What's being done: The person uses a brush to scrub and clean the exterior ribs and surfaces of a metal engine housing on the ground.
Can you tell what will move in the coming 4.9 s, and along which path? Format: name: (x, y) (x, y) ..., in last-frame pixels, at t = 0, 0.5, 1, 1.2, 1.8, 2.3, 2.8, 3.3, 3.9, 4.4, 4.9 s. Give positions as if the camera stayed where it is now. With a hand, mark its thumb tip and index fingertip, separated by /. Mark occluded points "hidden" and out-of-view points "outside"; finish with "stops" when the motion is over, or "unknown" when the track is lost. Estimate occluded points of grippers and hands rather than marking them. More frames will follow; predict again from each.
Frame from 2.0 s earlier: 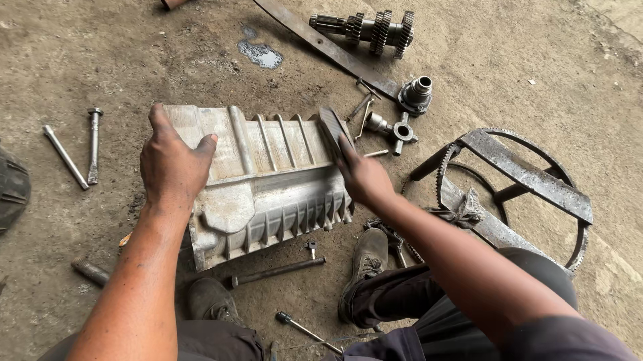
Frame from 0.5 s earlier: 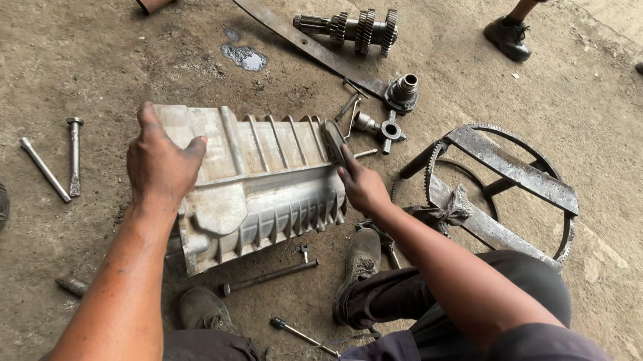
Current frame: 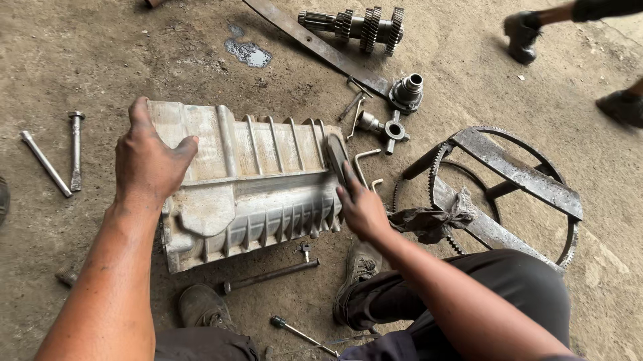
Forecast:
black-handled wire brush: (342, 167) (349, 187) (349, 183) (339, 153) (347, 139) (364, 180) (338, 142) (334, 121) (332, 123) (330, 124) (333, 130)
right hand: (340, 187)/(349, 162) (344, 207)/(353, 176) (343, 203)/(351, 170) (342, 171)/(350, 149) (345, 151)/(355, 130) (355, 198)/(365, 176) (337, 164)/(346, 140) (328, 136)/(339, 115) (332, 140)/(340, 119) (323, 130)/(329, 110) (337, 141)/(339, 130)

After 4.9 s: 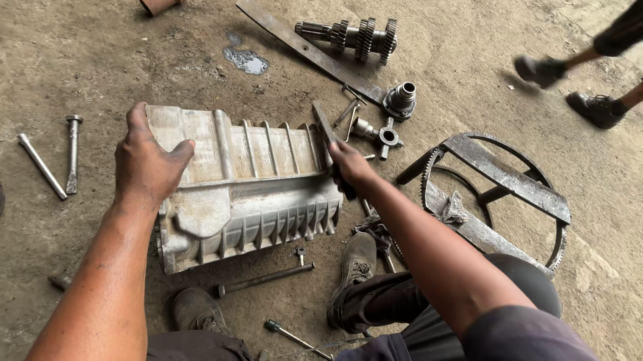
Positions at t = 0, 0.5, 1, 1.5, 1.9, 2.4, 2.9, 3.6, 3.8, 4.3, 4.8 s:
black-handled wire brush: (329, 136) (332, 153) (339, 182) (333, 191) (315, 138) (320, 138) (317, 136) (328, 160) (338, 183) (341, 209) (354, 200)
right hand: (332, 147)/(334, 137) (334, 166)/(336, 149) (340, 201)/(344, 177) (333, 214)/(337, 181) (325, 155)/(319, 129) (330, 160)/(315, 141) (330, 163)/(312, 130) (336, 196)/(324, 157) (347, 222)/(335, 177) (345, 249)/(337, 196) (349, 238)/(373, 187)

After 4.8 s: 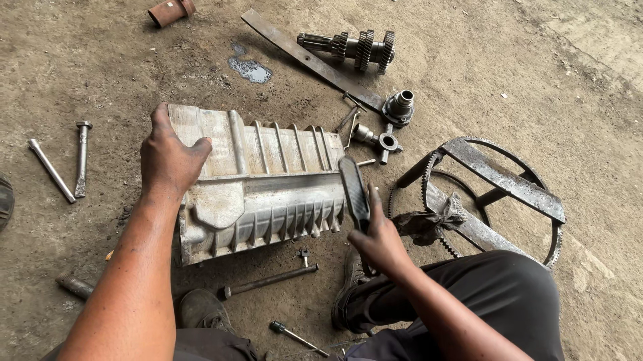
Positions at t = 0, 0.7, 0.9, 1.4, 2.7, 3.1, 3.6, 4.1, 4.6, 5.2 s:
ribbed metal engine housing: (257, 183) (256, 223) (258, 228) (257, 224) (258, 221) (260, 220) (257, 218) (258, 217) (260, 216) (260, 207)
black-handled wire brush: (357, 198) (344, 191) (328, 212) (290, 225) (347, 210) (287, 224) (274, 224) (273, 219) (292, 211) (289, 221)
left hand: (208, 141)/(160, 106) (197, 198)/(139, 158) (197, 193)/(146, 171) (194, 193)/(152, 179) (195, 187)/(156, 178) (196, 185)/(159, 174) (193, 181)/(159, 169) (190, 178)/(160, 168) (179, 174)/(153, 169) (179, 167)/(160, 163)
right hand: (352, 234)/(375, 185) (355, 207)/(359, 180) (343, 215)/(359, 204) (315, 230)/(336, 227) (351, 211)/(368, 218) (307, 222)/(331, 221) (295, 226)/(328, 229) (298, 221)/(335, 221) (305, 214)/(343, 219) (299, 232)/(319, 249)

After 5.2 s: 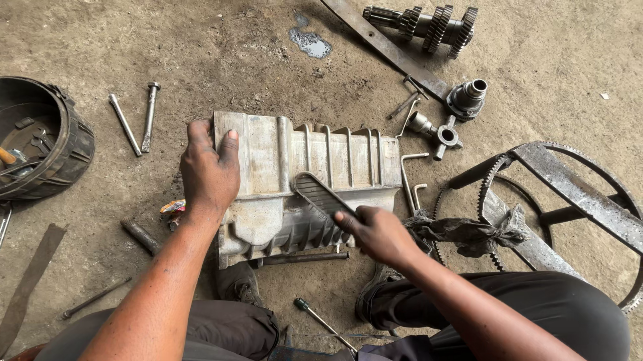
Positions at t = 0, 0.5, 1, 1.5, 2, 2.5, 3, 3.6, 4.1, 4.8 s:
black-handled wire brush: (331, 204) (318, 179) (313, 186) (333, 201) (343, 177) (348, 186) (331, 202) (325, 201) (374, 190) (362, 174)
right hand: (339, 217)/(357, 238) (310, 192)/(314, 213) (305, 198)/(311, 224) (330, 214)/(344, 238) (356, 185)/(381, 181) (361, 200)/(393, 203) (335, 221)/(355, 242) (330, 217)/(349, 243) (374, 201)/(402, 219) (360, 184)/(360, 211)

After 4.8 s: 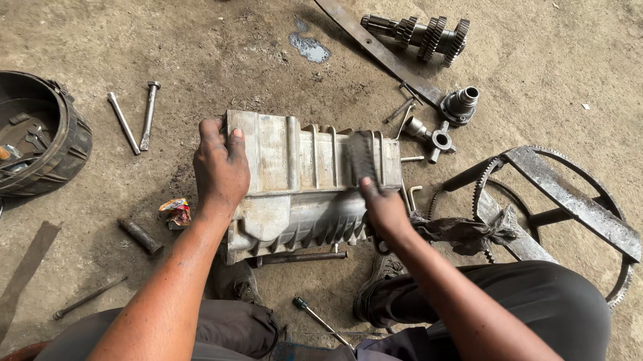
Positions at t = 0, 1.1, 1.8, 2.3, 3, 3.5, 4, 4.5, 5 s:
ribbed metal engine housing: (308, 186) (311, 188) (305, 182) (304, 182) (304, 183) (301, 172) (303, 197) (306, 204) (300, 223)
black-handled wire brush: (365, 173) (303, 187) (397, 166) (405, 153) (398, 190) (392, 179) (348, 160) (393, 142) (406, 151)
left hand: (237, 131)/(226, 126) (230, 125)/(228, 134) (271, 137)/(225, 101) (264, 136)/(224, 108) (261, 134)/(225, 101) (265, 120)/(228, 92) (259, 154)/(220, 122) (259, 168)/(214, 134) (211, 178)/(221, 184)
right hand: (362, 183)/(362, 209) (307, 202)/(310, 224) (402, 175)/(393, 198) (407, 160)/(404, 193) (397, 191)/(393, 215) (397, 192)/(388, 211) (359, 173)/(371, 195) (398, 161)/(402, 186) (391, 169)/(392, 176)

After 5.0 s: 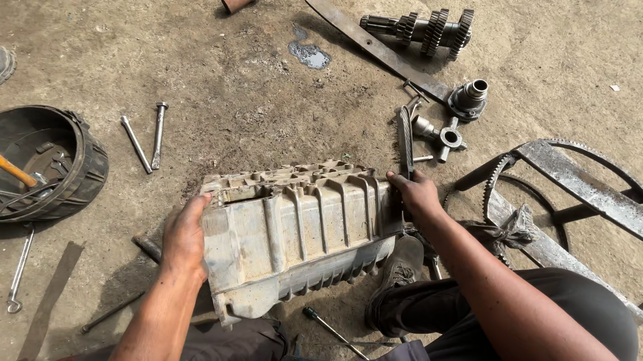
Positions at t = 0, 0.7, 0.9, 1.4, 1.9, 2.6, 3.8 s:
ribbed metal engine housing: (297, 236) (296, 198) (273, 199) (278, 199) (314, 183) (305, 200) (298, 206)
black-handled wire brush: (406, 155) (416, 207) (389, 206) (392, 197) (426, 139) (423, 167) (403, 175)
left hand: (204, 197)/(215, 201) (228, 136)/(227, 153) (194, 152)/(192, 163) (194, 147)/(195, 165) (219, 144)/(222, 156) (221, 180)/(215, 192) (218, 200)/(213, 210)
right hand: (391, 175)/(394, 182) (394, 223)/(394, 228) (365, 221)/(376, 227) (371, 215)/(365, 220) (404, 157)/(406, 159) (404, 180)/(402, 188) (389, 190)/(393, 195)

